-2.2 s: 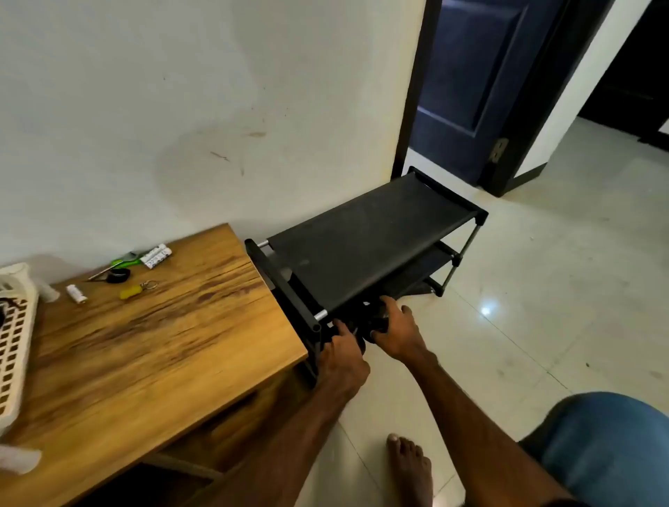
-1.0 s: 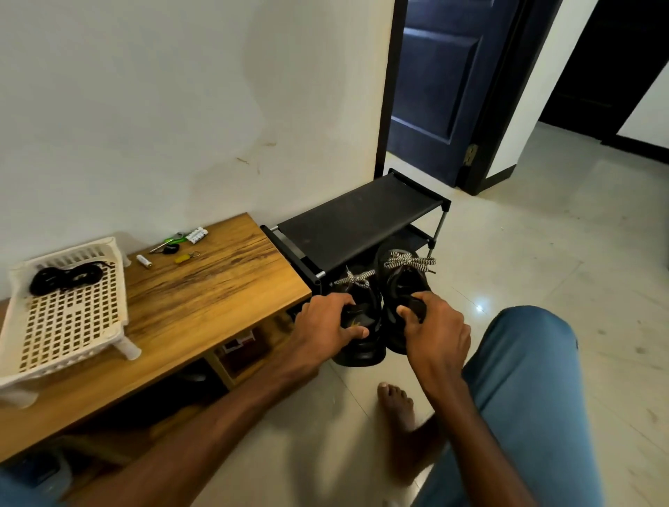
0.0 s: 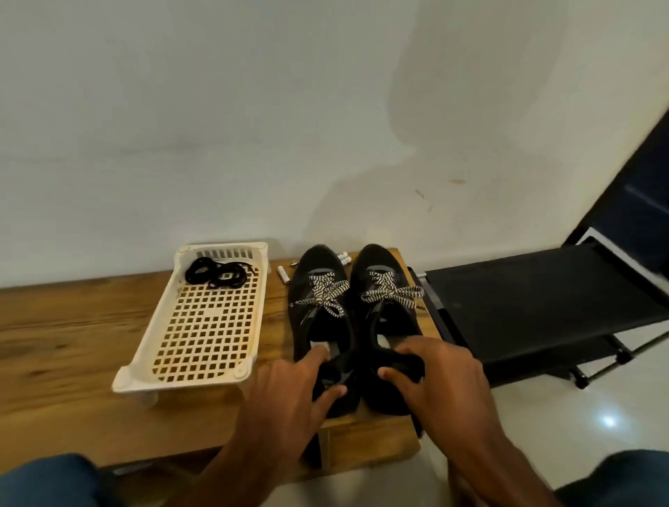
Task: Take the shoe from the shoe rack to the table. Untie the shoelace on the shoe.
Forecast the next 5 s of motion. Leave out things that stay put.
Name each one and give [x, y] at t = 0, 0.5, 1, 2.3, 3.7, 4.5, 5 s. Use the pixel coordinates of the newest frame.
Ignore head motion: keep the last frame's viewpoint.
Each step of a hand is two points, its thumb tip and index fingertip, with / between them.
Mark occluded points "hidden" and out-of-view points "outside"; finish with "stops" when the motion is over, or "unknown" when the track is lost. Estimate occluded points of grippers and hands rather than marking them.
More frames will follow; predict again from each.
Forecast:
black sneaker: [386, 324] [391, 330] [391, 330] [385, 336] [416, 341] stops
left hand: [352, 379]/[329, 340] [379, 339]/[326, 344] [394, 296]/[390, 275] [393, 307]/[382, 287] [383, 295]/[382, 294] [366, 257]/[371, 262] [387, 280]/[378, 259]
right hand: [381, 368]/[388, 354] [392, 298]/[408, 299] [395, 300]/[401, 277] [402, 284]/[406, 285] [400, 306]/[394, 293] [420, 283]/[418, 286] [418, 276]/[413, 280]

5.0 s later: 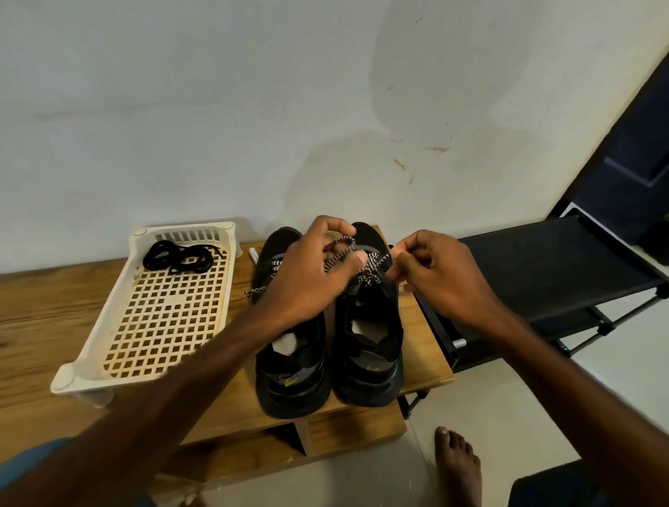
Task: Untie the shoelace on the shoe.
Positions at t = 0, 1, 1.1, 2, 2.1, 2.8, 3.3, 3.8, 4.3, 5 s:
black sneaker: [367, 316] [366, 315] [368, 315] [375, 323] [374, 324] [375, 323] [375, 328] [375, 323] [371, 325] [382, 328]
black-and-white patterned shoelace: [367, 267] [359, 263] [362, 263] [364, 274] [361, 275] [366, 277] [367, 283] [370, 278] [378, 278] [383, 278]
left hand: [362, 254]/[352, 232] [349, 269]/[331, 227] [366, 278]/[353, 233] [373, 299]/[364, 286] [371, 296]/[363, 277] [350, 254]/[346, 251] [378, 292]/[378, 266] [361, 301]/[362, 277] [378, 280]/[370, 280] [387, 298]/[390, 292]
right hand: [396, 250]/[391, 254] [368, 279]/[370, 272] [369, 276]/[374, 274] [376, 275]/[372, 295] [373, 270]/[370, 296] [402, 233]/[404, 263] [375, 303]/[373, 271] [396, 299]/[398, 276] [379, 295]/[385, 283] [387, 296]/[401, 296]

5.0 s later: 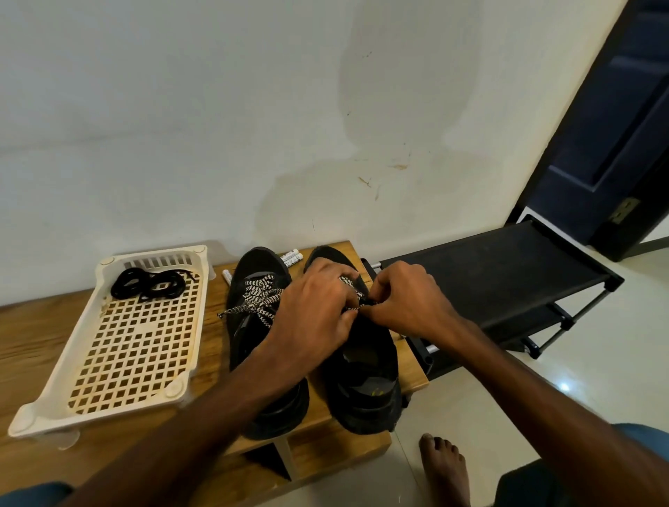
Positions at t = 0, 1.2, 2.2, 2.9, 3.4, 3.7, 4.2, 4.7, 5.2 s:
left hand: [358, 309]/[361, 303] [307, 250]/[302, 248] [358, 307]/[346, 302] [344, 299]/[340, 303] [342, 298]/[340, 301] [340, 298]/[337, 304] [347, 301]/[345, 283] [338, 298]/[339, 296] [365, 298]/[361, 280]
right hand: [359, 307]/[371, 306] [371, 309]/[382, 307] [362, 297]/[357, 291] [352, 299]/[349, 295] [348, 311]/[341, 295] [386, 266]/[383, 262] [356, 306]/[359, 275] [371, 308]/[369, 304] [369, 308]/[366, 303]

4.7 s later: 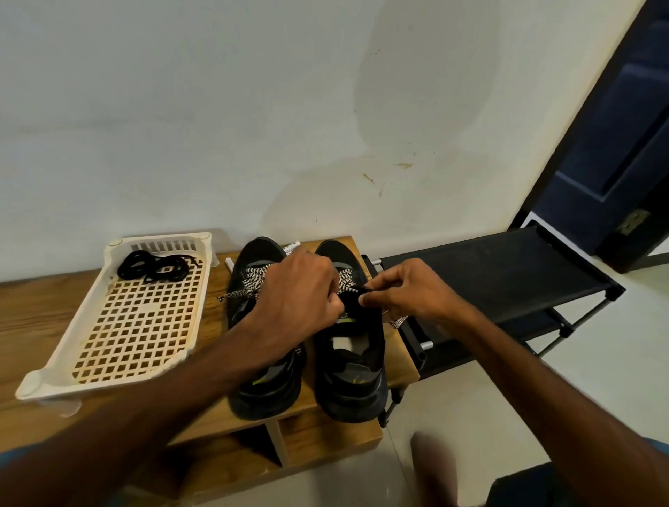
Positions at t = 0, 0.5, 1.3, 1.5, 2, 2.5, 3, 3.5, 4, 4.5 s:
left hand: [334, 288]/[336, 287] [361, 290]/[358, 272] [326, 267]/[322, 268] [354, 295]/[350, 255] [321, 265]/[319, 263] [358, 303]/[359, 298] [290, 260]/[289, 255] [362, 296]/[362, 293] [355, 271]/[350, 265] [351, 289]/[341, 281]
right hand: [366, 300]/[364, 296] [364, 300]/[362, 295] [365, 299]/[366, 296] [360, 296]/[363, 293] [362, 298]/[368, 288] [362, 298]/[368, 272] [364, 299]/[373, 274] [361, 300]/[370, 273] [367, 300]/[373, 279] [355, 282]/[352, 281]

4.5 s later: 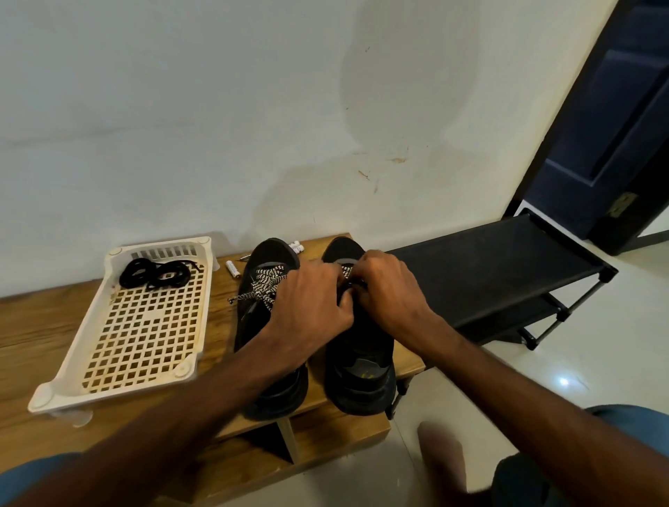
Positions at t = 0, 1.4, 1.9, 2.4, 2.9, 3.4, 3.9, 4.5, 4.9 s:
black-and-white patterned shoelace: [346, 273] [348, 278] [354, 278] [344, 278] [347, 277] [349, 275] [365, 281] [337, 272] [357, 274]
left hand: [354, 285]/[344, 277] [337, 284]/[340, 280] [327, 282]/[330, 287] [344, 285]/[341, 274] [339, 284]/[337, 270] [334, 264]/[336, 263] [370, 288]/[371, 268] [306, 254]/[299, 245] [342, 273]/[348, 262]
right hand: [357, 277]/[354, 277] [361, 276]/[364, 248] [408, 231]/[409, 224] [349, 306]/[352, 279] [368, 291]/[368, 287] [370, 288]/[373, 278] [366, 289]/[370, 272] [368, 282]/[369, 265] [366, 284]/[368, 263]

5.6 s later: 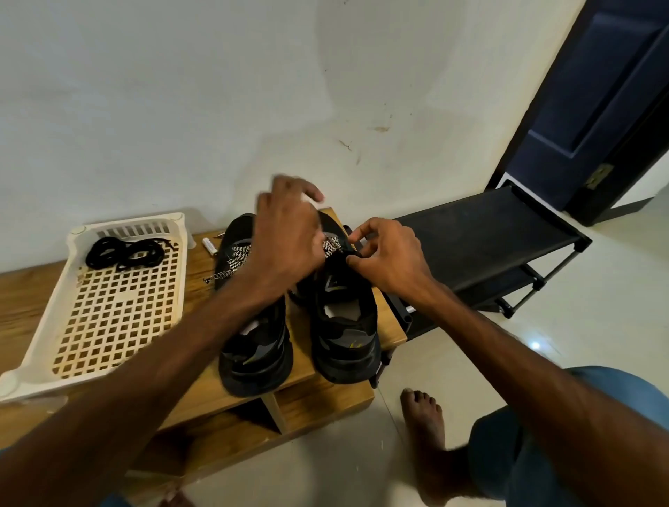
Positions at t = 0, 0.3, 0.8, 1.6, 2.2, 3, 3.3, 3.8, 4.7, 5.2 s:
black-and-white patterned shoelace: [330, 246] [317, 245] [335, 242] [323, 244] [317, 244] [314, 241] [330, 242] [314, 246] [332, 236] [333, 248]
left hand: [318, 232]/[316, 232] [289, 232]/[283, 214] [338, 257]/[331, 246] [325, 265]/[313, 259] [310, 257]/[314, 262] [305, 260]/[313, 263] [299, 258]/[307, 262] [303, 258]/[304, 263] [316, 238]/[312, 245] [325, 262]/[325, 236]
right hand: [348, 257]/[353, 238] [346, 258]/[350, 237] [344, 259]/[351, 235] [335, 244]/[334, 243] [325, 260]/[320, 249] [324, 256]/[314, 250] [367, 200]/[370, 196] [319, 246]/[328, 228] [336, 261]/[361, 233] [329, 261]/[360, 220]

